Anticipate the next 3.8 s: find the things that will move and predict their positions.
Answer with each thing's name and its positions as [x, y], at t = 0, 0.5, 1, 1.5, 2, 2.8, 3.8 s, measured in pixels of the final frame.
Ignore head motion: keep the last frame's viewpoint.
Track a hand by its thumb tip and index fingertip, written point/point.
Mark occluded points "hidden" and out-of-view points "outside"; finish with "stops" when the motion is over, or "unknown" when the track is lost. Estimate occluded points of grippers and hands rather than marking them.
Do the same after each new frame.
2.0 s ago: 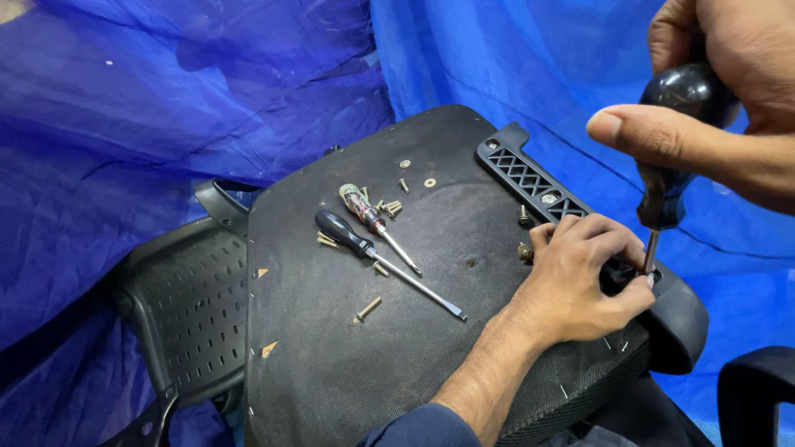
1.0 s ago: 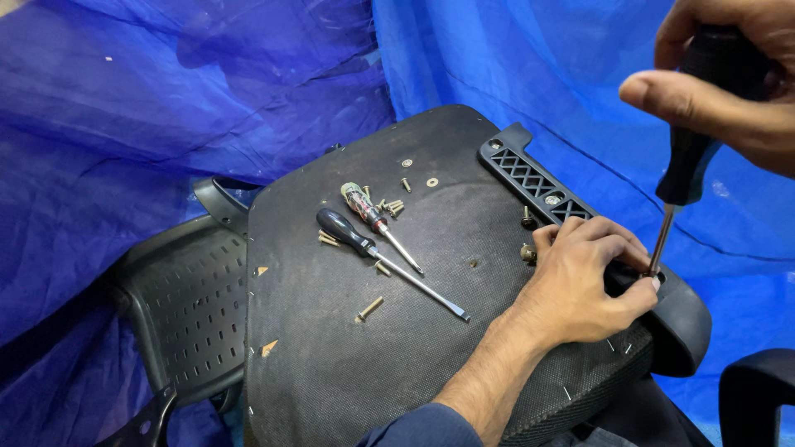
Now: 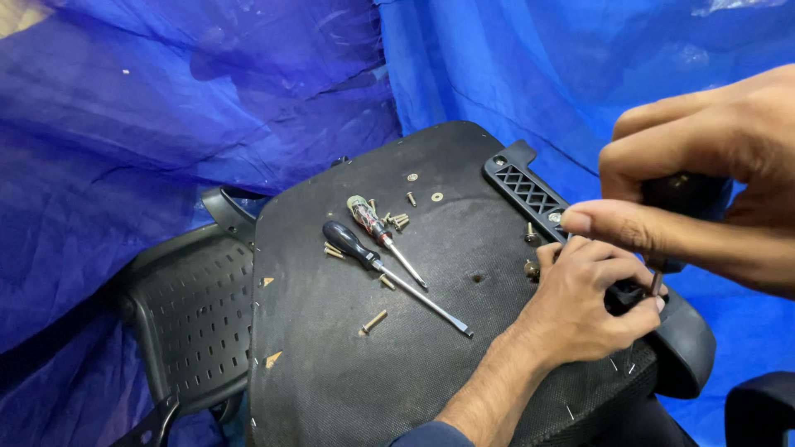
large black-handled screwdriver: [677, 211] [665, 189] [699, 197] [692, 195] [712, 189] [652, 198] [684, 192]
right hand: [577, 232]/[623, 225] [613, 216]/[606, 134] [603, 217]/[607, 185] [617, 181]/[646, 149] [646, 107]/[684, 107] [649, 197]/[594, 162] [670, 176]/[666, 140]

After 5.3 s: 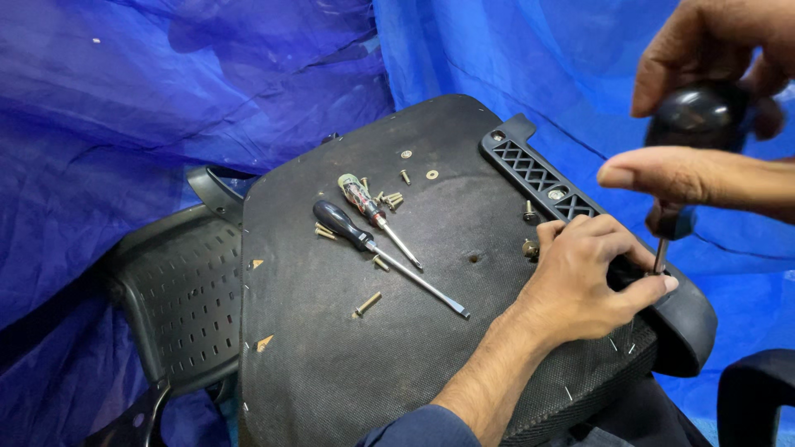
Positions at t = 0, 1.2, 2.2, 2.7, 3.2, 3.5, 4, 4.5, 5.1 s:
large black-handled screwdriver: [683, 168] [700, 180] [720, 162] [702, 160] [641, 182] [646, 174] stops
left hand: [670, 293]/[643, 287] [672, 291]/[639, 287] [673, 281]/[635, 278] [687, 289]/[652, 273] [669, 283]/[643, 279] [673, 282]/[641, 275] [663, 284]/[652, 279] [683, 285]/[646, 274] [657, 282]/[646, 273]
right hand: [638, 176]/[642, 99] [616, 177]/[610, 137] [671, 152]/[642, 80] [646, 176]/[632, 97] [582, 230]/[578, 158] [579, 221]/[573, 161] [591, 223]/[580, 170] [597, 219]/[586, 168] [598, 222]/[592, 162]

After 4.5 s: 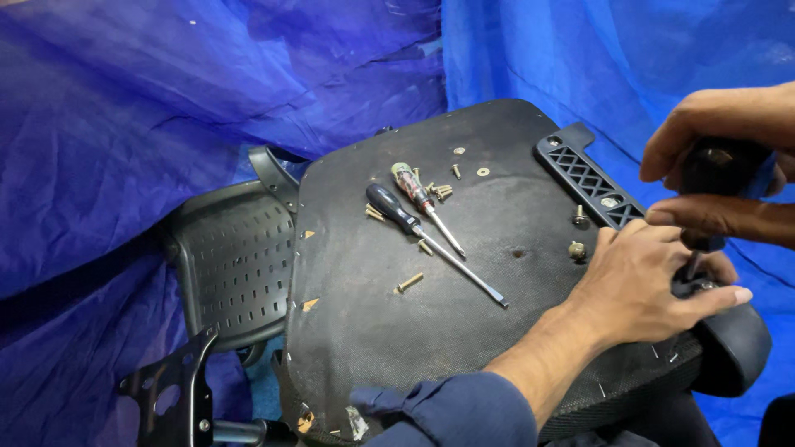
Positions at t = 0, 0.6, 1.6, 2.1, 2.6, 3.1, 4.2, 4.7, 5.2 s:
large black-handled screwdriver: [713, 189] [717, 188] [735, 183] [749, 185] [725, 198] [651, 250] [679, 226] [672, 236] [674, 236]
left hand: [739, 307]/[697, 293] [710, 301]/[698, 292] [717, 300]/[708, 296] [729, 309]/[695, 304] [715, 309]/[709, 300] [709, 299]/[691, 295] [743, 307]/[727, 257] [722, 294]/[697, 278] [735, 298]/[697, 287]
right hand: [658, 227]/[654, 176] [659, 230]/[662, 169] [674, 224]/[671, 143] [695, 218]/[689, 145] [653, 233]/[649, 171] [599, 296]/[587, 233] [615, 264]/[609, 203] [614, 274]/[605, 216] [620, 279]/[607, 216]

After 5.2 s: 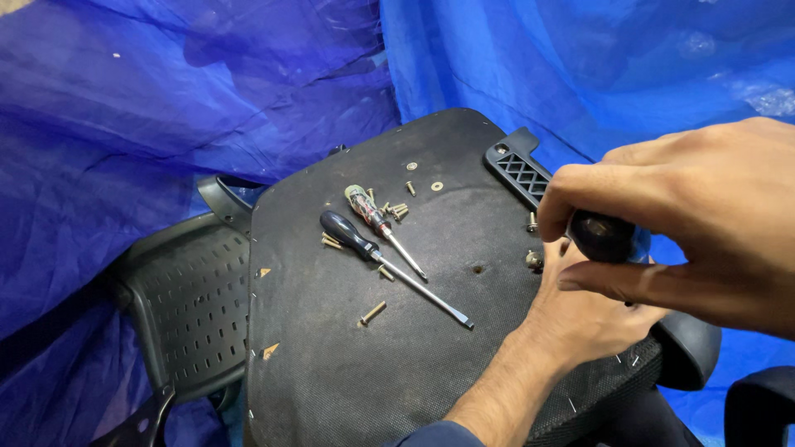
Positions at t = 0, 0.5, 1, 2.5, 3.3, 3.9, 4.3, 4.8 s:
large black-handled screwdriver: [606, 241] [605, 241] [627, 193] [612, 126] [593, 131] [593, 123] [580, 128] [595, 127]
left hand: [676, 289]/[642, 281] [666, 283]/[641, 279] [644, 250]/[622, 245] [564, 224]/[546, 203] [578, 209]/[561, 207] [576, 211]/[559, 197] stops
right hand: [562, 289]/[544, 225] [563, 290]/[546, 226] [577, 232]/[565, 177] [587, 101]/[612, 67] [562, 118]/[576, 96] [571, 93]/[606, 70] [562, 108]/[579, 75] [593, 109]/[592, 83]

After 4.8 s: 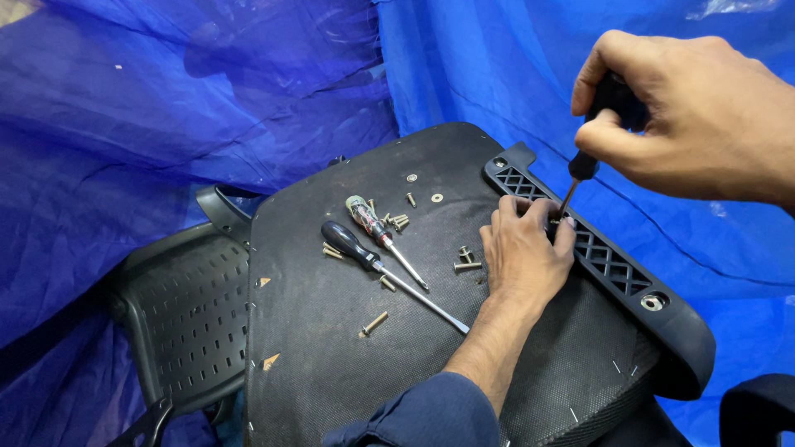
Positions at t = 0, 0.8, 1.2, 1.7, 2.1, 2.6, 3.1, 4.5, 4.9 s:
left hand: [571, 223]/[555, 211] [566, 223]/[555, 206] [567, 223]/[555, 205] [566, 225]/[558, 207] [568, 222]/[557, 206] [565, 222]/[554, 205] [564, 222]/[555, 205] [570, 214]/[559, 188] [568, 207]/[560, 194]
right hand: [592, 126]/[590, 101] [561, 124]/[598, 68] [565, 115]/[608, 68] [612, 108]/[616, 83] [568, 110]/[616, 65] [557, 129]/[591, 79] [574, 120]/[620, 69] [582, 128]/[571, 80] [563, 106]/[589, 81]

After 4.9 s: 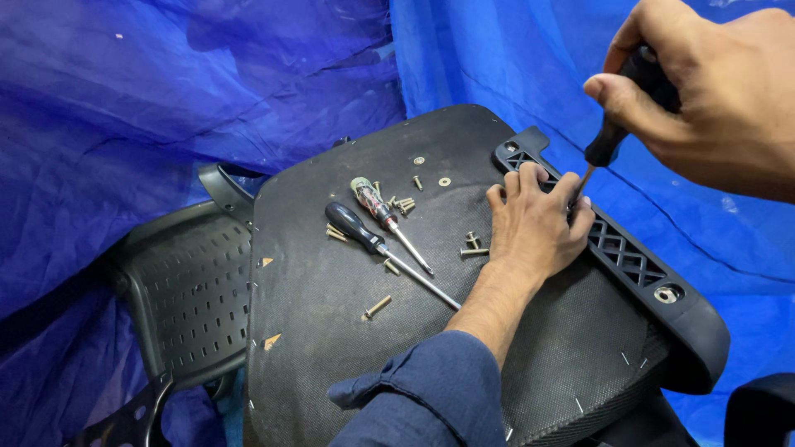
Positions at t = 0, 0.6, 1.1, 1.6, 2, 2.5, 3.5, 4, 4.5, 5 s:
large black-handled screwdriver: [615, 124] [631, 127] [630, 118] [639, 126] [616, 134] [628, 129] [634, 128] [615, 143] [634, 126] [627, 132]
right hand: [593, 93]/[623, 67] [641, 112]/[638, 88] [593, 90]/[661, 54] [622, 75]/[659, 65] [614, 146]/[614, 119] [596, 94]/[635, 57] [620, 96]/[662, 60] [613, 169]/[608, 120] [617, 106]/[636, 67] [630, 148]/[624, 99]

